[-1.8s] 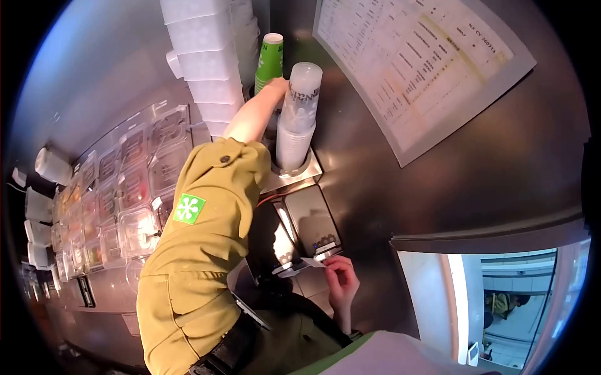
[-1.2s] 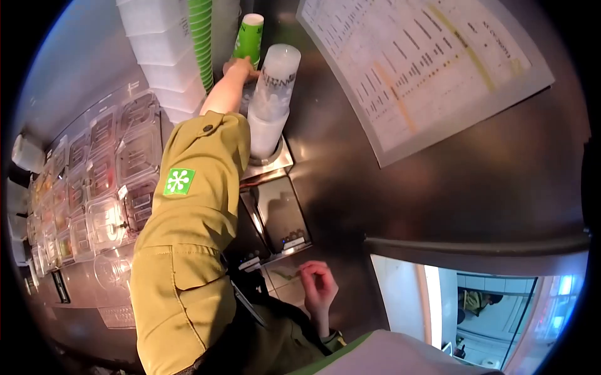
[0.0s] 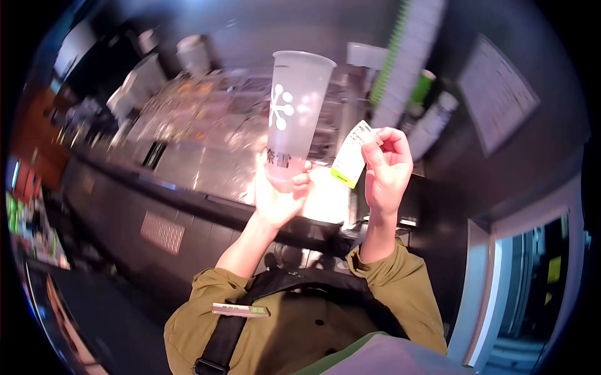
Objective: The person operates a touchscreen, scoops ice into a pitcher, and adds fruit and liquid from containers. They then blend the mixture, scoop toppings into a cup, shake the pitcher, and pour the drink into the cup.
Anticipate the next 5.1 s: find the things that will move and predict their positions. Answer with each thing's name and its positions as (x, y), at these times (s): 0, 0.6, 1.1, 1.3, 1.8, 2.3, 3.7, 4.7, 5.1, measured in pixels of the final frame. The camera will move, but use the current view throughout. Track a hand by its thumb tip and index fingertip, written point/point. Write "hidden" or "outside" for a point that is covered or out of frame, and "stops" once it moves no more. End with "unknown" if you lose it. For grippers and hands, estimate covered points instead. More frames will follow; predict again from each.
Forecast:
tall frosted plastic cup: (296, 114) (117, 186) (117, 155) (110, 152) (136, 114) (134, 110) (138, 102) (141, 96) (147, 88)
white and green order sticker: (352, 154) (116, 185) (114, 156) (107, 153) (136, 113) (128, 115) (135, 106) (140, 98) (146, 92)
clear lid of green fruit tub: hidden hidden (165, 88) (165, 88) (168, 88) (152, 107) stops
left hand: (269, 152)/(298, 150) (122, 207)/(127, 203) (107, 149)/(115, 148) (104, 144)/(114, 144) (137, 109)/(142, 108) (130, 113)/(137, 109) (136, 103)/(141, 101) (142, 95)/(141, 92) (148, 91)/(145, 85)
right hand: (367, 143)/(378, 135) (109, 177)/(114, 165) (112, 139)/(120, 143) (140, 112)/(144, 111) (170, 89)/(172, 86) (164, 91)/(166, 88) (167, 87)/(168, 87) (173, 88)/(173, 90) (169, 84)/(169, 87)

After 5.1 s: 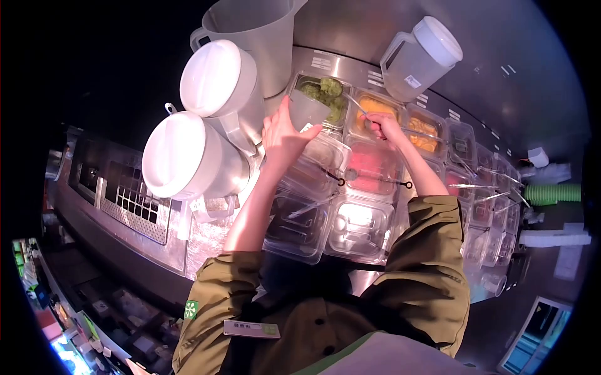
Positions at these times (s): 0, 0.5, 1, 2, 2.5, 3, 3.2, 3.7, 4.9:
tall frosted plastic cup: (305, 114) (336, 71) (323, 96) (307, 130) (359, 87) (342, 103) (311, 133) (264, 276) (206, 259)
white and green order sticker: (307, 128) (313, 113) (319, 95) (307, 139) (316, 131) (333, 116) (301, 158) (246, 294) hidden
clear lid of green fruit tub: (317, 161) (317, 161) (317, 161) (317, 161) (317, 161) (317, 161) (317, 161) (306, 150) hidden
steel ladle: (349, 97) (378, 78) (394, 44) (351, 104) (394, 97) (465, 86) (426, 65) hidden hidden
left hand: (314, 128)/(284, 96) (351, 96)/(315, 52) (318, 71)/(312, 64) (319, 140)/(292, 114) (367, 119)/(339, 64) (346, 96)/(339, 34) (301, 143)/(294, 82) (250, 294)/(266, 249) (219, 268)/(190, 269)
right hand: (370, 115)/(363, 119) (437, 117)/(429, 89) (444, 93)/(426, 91) (369, 119)/(366, 123) (451, 137)/(441, 114) (507, 131)/(486, 128) (462, 103)/(442, 104) (310, 140)/(314, 130) (450, 260)/(454, 252)

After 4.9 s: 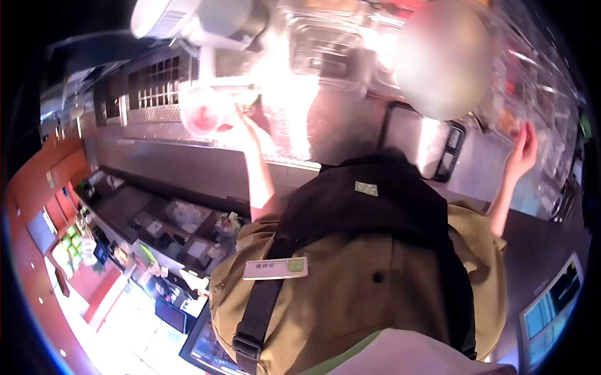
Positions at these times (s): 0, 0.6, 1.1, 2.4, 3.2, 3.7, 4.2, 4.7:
tall frosted plastic cup: (218, 106) (235, 105) (235, 105) (235, 105) (235, 105) (235, 105) hidden hidden
clear cup with flower logo: hidden (560, 228) (577, 237) hidden hidden hidden hidden hidden
clear lid of dark jelly tub: hidden hidden (571, 138) (556, 168) (556, 168) (556, 168) (556, 168) (561, 170)
black long-handled jelly spoon: hidden hidden hidden (575, 148) (583, 154) (579, 153) hidden (585, 164)
left hand: (233, 111)/(200, 122) (530, 208)/(538, 196) (559, 198)/(557, 177) (575, 152)/(577, 131) (576, 159)/(578, 136) (570, 152)/(575, 133) (575, 159)/(579, 137) (573, 176)/(578, 152)
right hand: (521, 129)/(524, 122) (541, 203)/(552, 210) (574, 152)/(577, 148) (567, 141)/(566, 138) (574, 145)/(573, 143) (571, 148)/(569, 143) unknown

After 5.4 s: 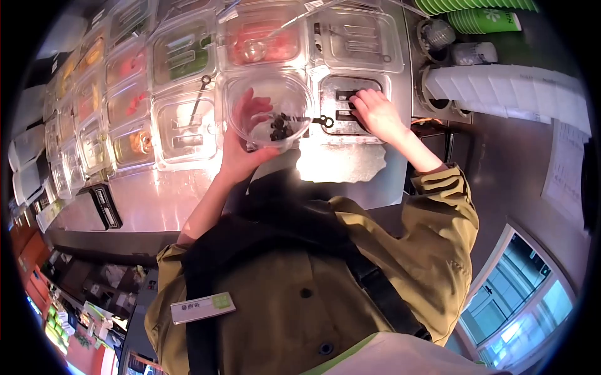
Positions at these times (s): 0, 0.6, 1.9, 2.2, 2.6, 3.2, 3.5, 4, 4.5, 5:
clear cup with flower logo: (269, 111) (269, 133) (335, 146) (358, 142) (340, 166) (320, 172) (331, 169) (358, 151) (336, 168) (325, 168)
clear lid of black rice tub: (353, 106) (352, 41) (359, 44) stops
black long-handled rice spoon: hidden (357, 120) (385, 118) (387, 152) (369, 114) (350, 123) (360, 123) (388, 161) (363, 118) (352, 120)
left hand: (278, 154)/(248, 89) (275, 173)/(251, 106) (337, 176)/(328, 134) (357, 172)/(347, 125) (333, 191)/(334, 146) (314, 197)/(311, 150) (325, 195)/(325, 149) (351, 180)/(348, 135) (331, 194)/(327, 147) (324, 194)/(320, 147)
right hand: (358, 112)/(358, 103) (371, 63)/(372, 55) (401, 126)/(400, 130) (419, 163)/(409, 151) (380, 113)/(379, 109) (369, 125)/(360, 121) (384, 126)/(375, 122) (423, 172)/(411, 163) (376, 114)/(377, 108) (376, 126)/(368, 119)

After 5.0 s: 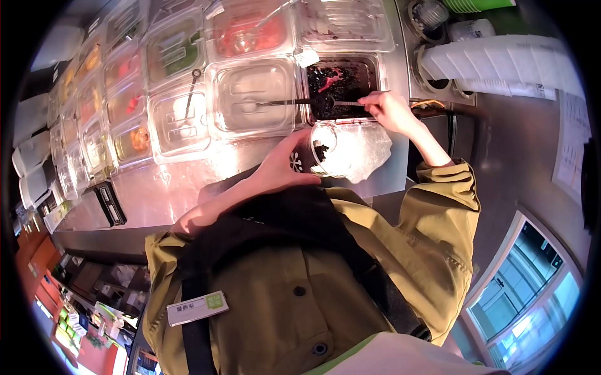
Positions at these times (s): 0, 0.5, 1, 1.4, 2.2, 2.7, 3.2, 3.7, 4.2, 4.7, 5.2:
clear cup with flower logo: (317, 152) (346, 131) (327, 168) (203, 175) (140, 199) (152, 169) (173, 163) (185, 153) (205, 139) (136, 203) (134, 284)
clear lid of black rice tub: (345, 25) (345, 25) (345, 25) (338, 14) (338, 80) (338, 80) (338, 80) (338, 80) (338, 80) (338, 80) hidden
black long-handled rice spoon: (346, 103) (383, 127) (376, 99) (352, 118) (352, 118) (352, 118) (352, 118) (352, 118) (352, 118) (352, 118) hidden
clear lid of white topping tub: (255, 97) (255, 97) (255, 97) (255, 97) (246, 102) (257, 164) (267, 170) (267, 170) (267, 170) (254, 170) (259, 102)
black long-handled topping spoon: (285, 102) (285, 102) (285, 102) (285, 102) (285, 102) (285, 102) (264, 95) (274, 100) (266, 100) (276, 121) hidden
left hand: (317, 179)/(311, 131) (335, 162)/(331, 118) (323, 174)/(313, 128) (231, 177)/(178, 151) (176, 194)/(133, 191) (182, 172)/(141, 161) (194, 170)/(158, 151) (204, 160)/(171, 134) (229, 149)/(184, 121) (164, 196)/(129, 191) (145, 275)/(136, 281)
right hand: (372, 107)/(363, 101) (419, 144)/(408, 133) (403, 115)/(397, 107) (349, 15)/(346, 8) (261, 101)/(260, 89) (269, 139)/(268, 130) (283, 99)/(281, 96) (297, 112)/(292, 103) (304, 123)/(292, 110) (267, 171)/(262, 162) (275, 101)/(264, 88)

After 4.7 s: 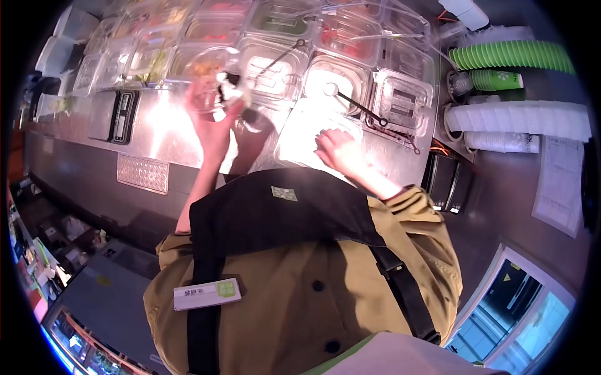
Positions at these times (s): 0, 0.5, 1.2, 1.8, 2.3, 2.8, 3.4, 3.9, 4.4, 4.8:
clear cup with flower logo: (220, 84) (115, 197) (59, 231) (32, 206) hidden hidden hidden hidden hidden hidden
clear lid of white topping tub: (315, 138) (334, 91) hidden hidden hidden hidden hidden hidden hidden hidden
left hand: (241, 103)/(198, 82) (131, 198)/(110, 205) (67, 228)/(62, 233) (35, 202)/(35, 212) unknown
right hand: (325, 143)/(327, 132) (347, 95)/(344, 82) (57, 128)/(59, 99) unknown

